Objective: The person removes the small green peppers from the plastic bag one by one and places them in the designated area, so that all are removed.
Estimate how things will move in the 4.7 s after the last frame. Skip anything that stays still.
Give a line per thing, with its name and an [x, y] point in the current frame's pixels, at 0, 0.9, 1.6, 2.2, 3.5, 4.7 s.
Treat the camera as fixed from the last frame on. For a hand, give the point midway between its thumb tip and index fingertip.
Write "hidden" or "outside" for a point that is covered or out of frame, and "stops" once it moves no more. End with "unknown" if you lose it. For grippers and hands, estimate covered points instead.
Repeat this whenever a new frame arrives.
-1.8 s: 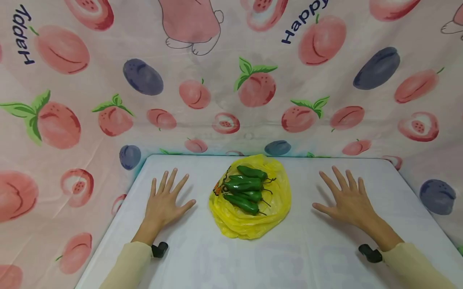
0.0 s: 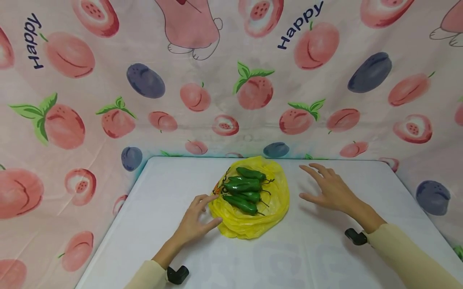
left hand: [221, 207] [230, 213] [229, 222] stops
right hand: [301, 181] [285, 175] [271, 174] [253, 178] [242, 186] [243, 181]

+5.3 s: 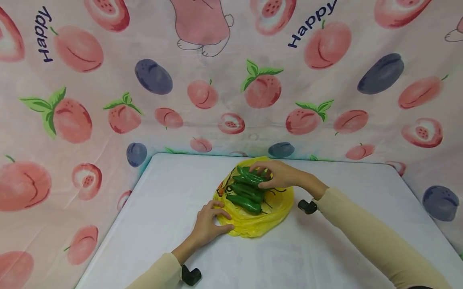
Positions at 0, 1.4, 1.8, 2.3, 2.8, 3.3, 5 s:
small green pepper: [252, 177] [288, 174] [298, 174] [305, 174] [308, 176] [308, 177] [309, 180]
right hand: [255, 179] [289, 175] [297, 174] [305, 173] [308, 175] stops

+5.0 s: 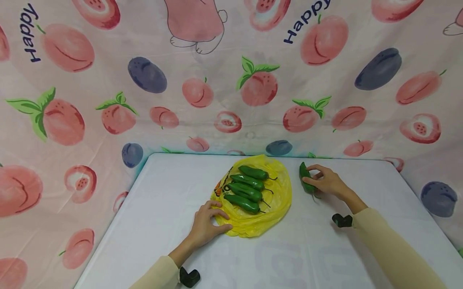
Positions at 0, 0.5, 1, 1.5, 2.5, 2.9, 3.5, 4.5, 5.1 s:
right hand: [305, 175] [307, 175] [308, 175] [308, 169] [298, 167] [288, 163] [272, 162] [255, 166] [253, 172]

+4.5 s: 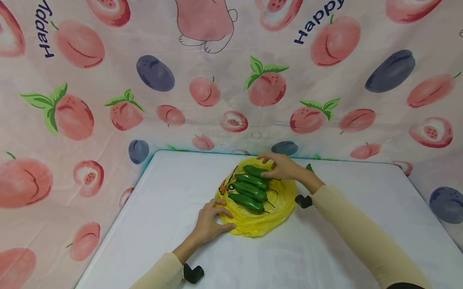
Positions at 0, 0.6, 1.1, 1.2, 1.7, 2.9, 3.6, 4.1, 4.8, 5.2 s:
small green pepper: [258, 172] [257, 172] [257, 173] [257, 173] [257, 173] [263, 175] [270, 173] [278, 172] [302, 171] [314, 171]
right hand: [260, 167] [258, 172] [259, 173] [259, 173] [259, 174] [264, 176] [272, 174] [279, 174] [303, 172] [314, 173]

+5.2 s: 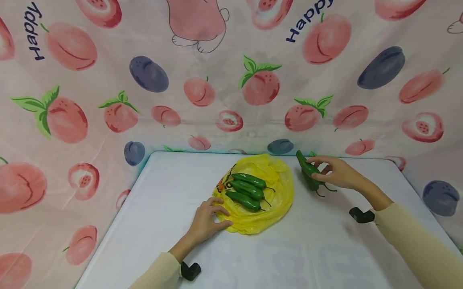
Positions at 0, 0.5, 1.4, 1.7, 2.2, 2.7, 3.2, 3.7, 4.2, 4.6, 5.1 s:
small green pepper: [309, 169] [317, 169] [324, 175] [322, 176] [321, 177] stops
right hand: [309, 170] [319, 170] [321, 174] [321, 175] [319, 176] [319, 176] [320, 176] [319, 175] [320, 171] [312, 164] [297, 161]

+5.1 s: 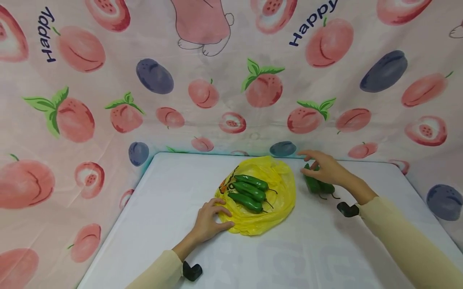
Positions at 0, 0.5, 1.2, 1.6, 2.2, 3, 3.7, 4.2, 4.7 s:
small green pepper: [251, 181] [251, 181] [251, 181] [251, 181] [250, 181] [249, 181] [250, 180] [253, 178] [254, 170]
right hand: [300, 163] [283, 166] [261, 168] [253, 173] [251, 179] [251, 181] [252, 180] [254, 177] [255, 170]

